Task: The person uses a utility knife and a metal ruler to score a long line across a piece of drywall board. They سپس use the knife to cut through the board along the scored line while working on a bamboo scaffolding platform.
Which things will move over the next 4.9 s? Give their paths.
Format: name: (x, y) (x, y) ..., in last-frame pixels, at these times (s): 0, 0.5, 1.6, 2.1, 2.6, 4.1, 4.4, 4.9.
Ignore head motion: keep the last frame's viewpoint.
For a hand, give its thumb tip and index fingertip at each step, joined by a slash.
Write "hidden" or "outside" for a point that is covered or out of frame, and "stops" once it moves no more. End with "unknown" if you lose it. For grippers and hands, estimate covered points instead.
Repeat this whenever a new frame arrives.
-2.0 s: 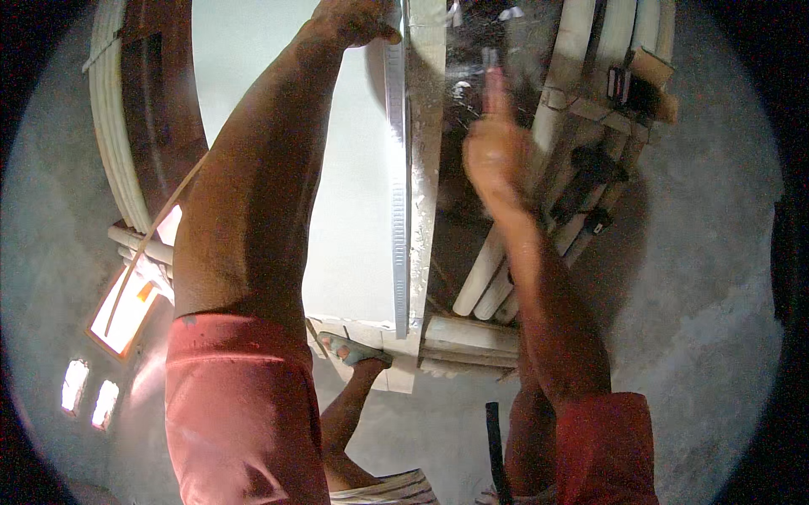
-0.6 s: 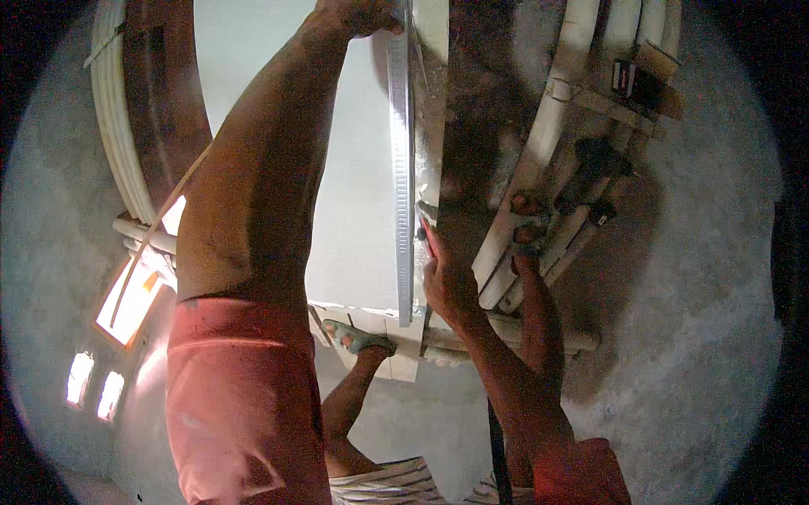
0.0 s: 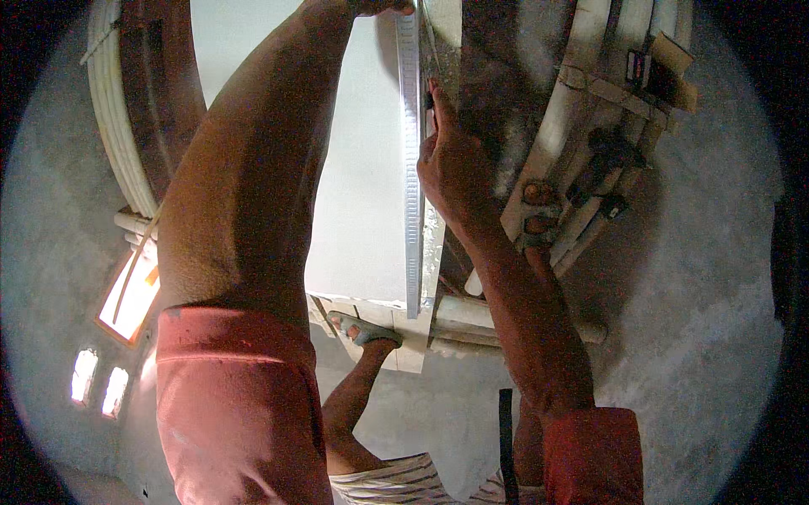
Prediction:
red utility knife: (431, 104) (444, 206) (440, 103) (443, 101) (440, 96) (427, 171) (456, 142) (427, 146)
left hand: (405, 7)/outside (406, 6)/outside (405, 70)/(407, 7) (405, 114)/(394, 50) (407, 113)/(403, 50) (404, 106)/(397, 44) (403, 104)/(398, 42) (402, 99)/(399, 39)
right hand: (431, 132)/(436, 89) (450, 227)/(447, 184) (410, 135)/(460, 103) (424, 123)/(457, 93) (435, 127)/(449, 84) (436, 190)/(436, 153) (450, 172)/(459, 131) (424, 166)/(436, 117)

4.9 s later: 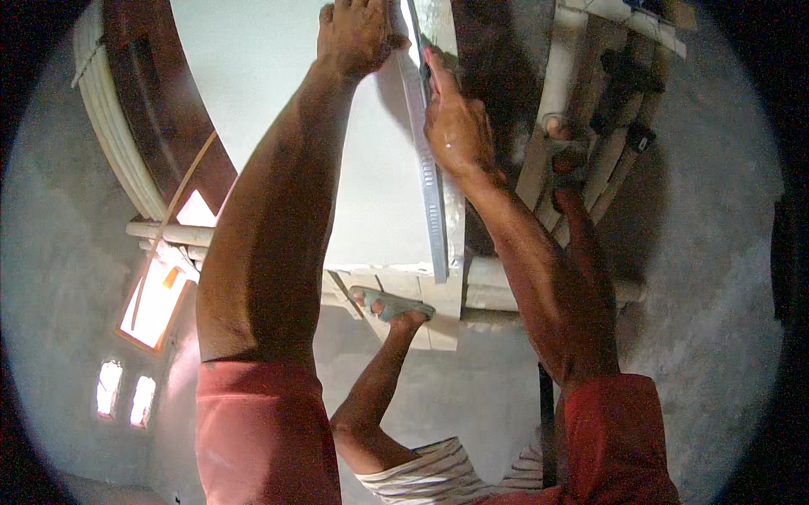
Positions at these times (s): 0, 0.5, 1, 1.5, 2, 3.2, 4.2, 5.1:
red utility knife: (429, 71) (463, 85) (438, 119) (459, 132) (436, 83) (432, 115) (465, 173) (477, 247)
right hand: (429, 93)/(432, 39) (459, 119)/(465, 73) (440, 145)/(442, 99) (463, 158)/(465, 120) (437, 112)/(442, 71) (437, 146)/(440, 99) (470, 180)/(470, 143) (474, 271)/(482, 242)

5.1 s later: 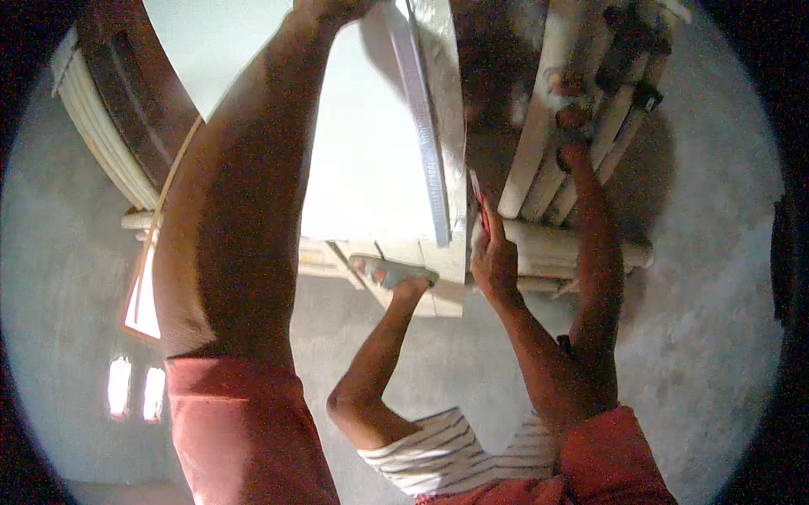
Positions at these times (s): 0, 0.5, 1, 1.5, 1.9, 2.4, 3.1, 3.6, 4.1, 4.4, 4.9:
red utility knife: (482, 208) (423, 22) (425, 10) (419, 21) (440, 11) (454, 83) (483, 3) hidden outside outside outside
left hand: outside outside outside outside outside outside outside (390, 1)/outside (390, 0)/outside outside (386, 5)/outside
right hand: (480, 233)/(487, 203) (427, 48)/(424, 1) (445, 56)/(432, 3) (430, 53)/(420, 6) (442, 52)/(443, 11) (467, 99)/(457, 55) (484, 32)/outside unknown

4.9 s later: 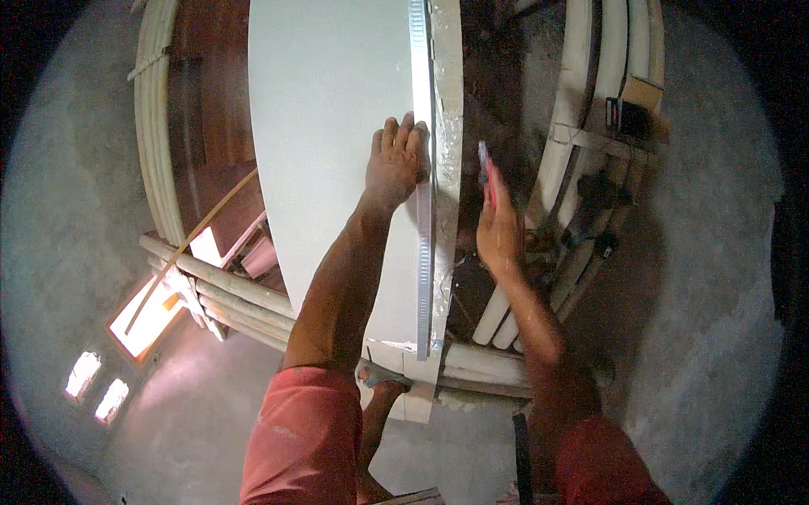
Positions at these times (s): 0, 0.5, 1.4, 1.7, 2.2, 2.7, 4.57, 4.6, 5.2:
red utility knife: (488, 177) (441, 26) outside outside outside outside outside outside outside
thin white drywall offcut strip: (441, 98) (441, 98) (441, 98) (441, 98) (441, 98) (444, 0) outside outside hidden
left hand: (418, 173)/(418, 125) (421, 169)/(419, 125) (419, 182)/(415, 127) (397, 78)/(390, 28) (395, 14)/outside (415, 34)/outside stops
right hand: (486, 197)/(494, 164) (435, 64)/(434, 36) (409, 10)/outside (407, 7)/outside (411, 10)/outside outside outside outside outside

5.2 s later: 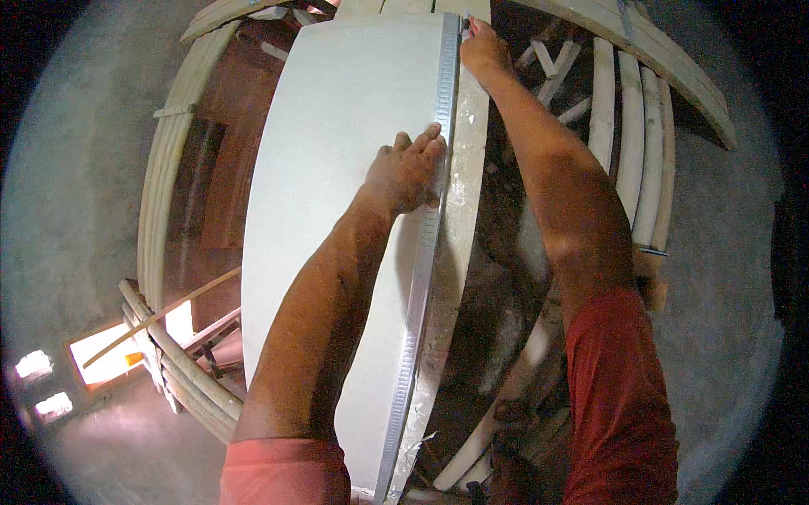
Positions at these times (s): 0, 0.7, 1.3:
red utility knife: (471, 29) (462, 48) (466, 27)
right hand: (462, 34)/(464, 17) (459, 58)/(462, 53) (463, 36)/(466, 15)

